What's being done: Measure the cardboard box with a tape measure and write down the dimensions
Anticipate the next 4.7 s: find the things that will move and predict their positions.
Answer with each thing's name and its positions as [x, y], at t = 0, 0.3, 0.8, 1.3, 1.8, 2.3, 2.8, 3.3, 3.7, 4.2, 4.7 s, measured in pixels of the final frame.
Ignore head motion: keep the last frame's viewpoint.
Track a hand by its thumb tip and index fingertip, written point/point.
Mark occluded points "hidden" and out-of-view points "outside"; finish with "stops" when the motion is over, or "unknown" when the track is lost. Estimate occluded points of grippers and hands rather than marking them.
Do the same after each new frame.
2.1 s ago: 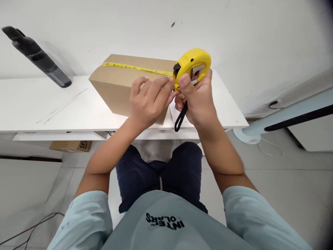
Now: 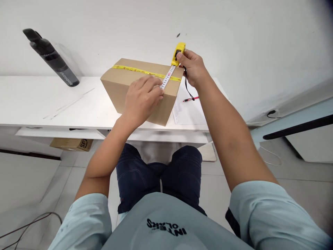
cardboard box with yellow tape: [140, 89] [140, 89] [135, 77] stops
yellow tape measure: [178, 53] [177, 53] [222, 74] [228, 99] [217, 94] stops
red and black pen: [191, 99] [191, 99] [191, 99] [191, 99] [191, 99] [193, 79] [189, 100] [189, 99] stops
left hand: [159, 94]/[161, 95] [160, 94]/[160, 93] [190, 101]/[192, 101] [188, 130]/[183, 114] [176, 101]/[172, 94] [174, 98]/[171, 91] stops
right hand: [176, 54]/[175, 57] [173, 53]/[176, 53] [218, 75]/[226, 71] [220, 97]/[230, 97] [214, 92]/[219, 95] [194, 90]/[195, 90] [173, 99]/[172, 97] [175, 103]/[178, 106] stops

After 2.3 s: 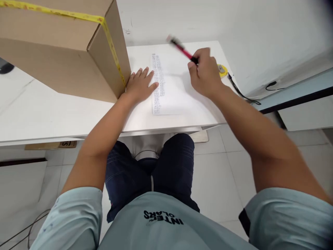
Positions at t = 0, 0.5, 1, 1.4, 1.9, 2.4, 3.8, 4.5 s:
yellow tape measure: [222, 72] [222, 72] [222, 72] [222, 72] [222, 72] [222, 72] [222, 72] [215, 70]
red and black pen: [183, 51] [178, 87] [178, 85] [179, 85] [180, 84] [181, 83] [186, 84] [167, 82]
left hand: [158, 83]/[154, 71] [155, 82]/[151, 71] [156, 83]/[152, 72] [156, 83]/[153, 73] [156, 83]/[153, 72] [157, 83]/[154, 71] [156, 83]/[153, 72] [163, 84]/[158, 79]
right hand: [184, 69]/[186, 68] [154, 87]/[153, 83] [160, 91]/[164, 96] [160, 92]/[163, 96] [161, 92]/[165, 96] [160, 92]/[165, 96] [168, 80]/[169, 84] [205, 71]/[222, 60]

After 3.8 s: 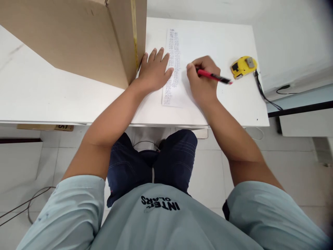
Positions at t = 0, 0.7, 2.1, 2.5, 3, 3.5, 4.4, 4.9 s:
cardboard box with yellow tape: [83, 35] [83, 35] [83, 35] [83, 35] [66, 22] [66, 26] [87, 34] [69, 38]
yellow tape measure: [243, 67] [241, 62] [103, 136] hidden outside outside hidden hidden
red and black pen: [211, 75] [188, 69] [174, 82] stops
left hand: [174, 70]/[170, 56] [184, 72]/[176, 64] [116, 155]/[104, 122] [87, 104]/[79, 72] [92, 6]/[94, 24] [89, 29]/[95, 25] [130, 61]/outside [108, 65]/[81, 1]
right hand: [189, 67]/[189, 72] [229, 61]/[252, 51] [80, 152]/[112, 104] unknown

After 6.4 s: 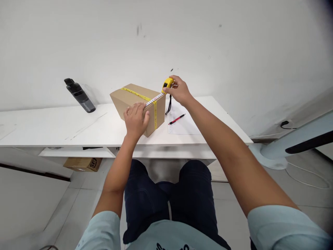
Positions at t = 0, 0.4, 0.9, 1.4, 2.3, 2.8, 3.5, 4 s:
cardboard box with yellow tape: [138, 107] [138, 107] [139, 106] [139, 106] [137, 113] [134, 114] [147, 116] [148, 110]
yellow tape measure: [168, 85] [169, 85] [196, 128] [198, 149] [191, 149] [189, 152] [186, 149] [169, 133]
left hand: [147, 111]/[147, 105] [146, 109]/[148, 106] [173, 137]/[181, 134] [190, 160]/[196, 147] [106, 121]/[123, 114] [129, 129]/[116, 114] [139, 137]/[129, 109] [144, 142]/[149, 140]
right hand: [164, 90]/[167, 77] [165, 91]/[169, 77] [186, 132]/[200, 115] [197, 149]/[200, 144] [194, 148]/[193, 148] [189, 151]/[190, 150] [181, 149]/[185, 140] [163, 137]/[170, 123]

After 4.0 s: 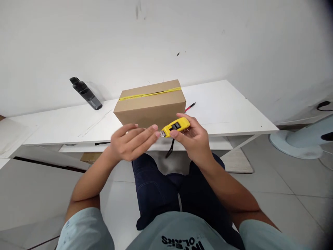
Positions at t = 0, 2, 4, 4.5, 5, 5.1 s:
cardboard box with yellow tape: [151, 104] [151, 104] [155, 118] [155, 118] [148, 115] [148, 115]
yellow tape measure: [176, 127] [205, 130] [206, 147] [168, 184] [178, 157] [177, 154]
left hand: [150, 138]/[155, 135] [150, 152]/[146, 141] [120, 121]/[123, 119] unknown
right hand: [169, 131]/[176, 115] [209, 133]/[208, 116] [199, 137]/[191, 115] [161, 179]/[154, 143] [188, 157]/[178, 131] [180, 162]/[176, 139]

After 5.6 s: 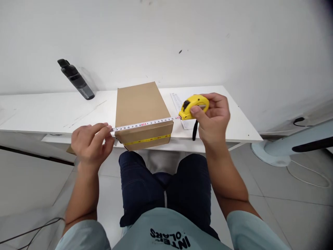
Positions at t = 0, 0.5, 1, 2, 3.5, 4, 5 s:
cardboard box with yellow tape: [143, 115] [144, 114] [144, 109] [149, 97] stops
yellow tape measure: [194, 107] [183, 108] [182, 104] [188, 162] [197, 133] [196, 134] [193, 134]
red and black pen: [189, 110] [189, 110] [189, 110] [189, 110] [190, 105] stops
left hand: [107, 133]/[111, 126] [120, 136]/[126, 125] [131, 123]/[131, 115] [195, 174]/[189, 153] [200, 142]/[210, 127] [200, 138]/[202, 137] [201, 135]/[202, 137]
right hand: [190, 110]/[201, 98] [178, 111]/[187, 99] [177, 109]/[187, 96] [192, 155]/[192, 157] [179, 108]/[183, 107] [179, 114]/[181, 115] [178, 115]/[181, 116]

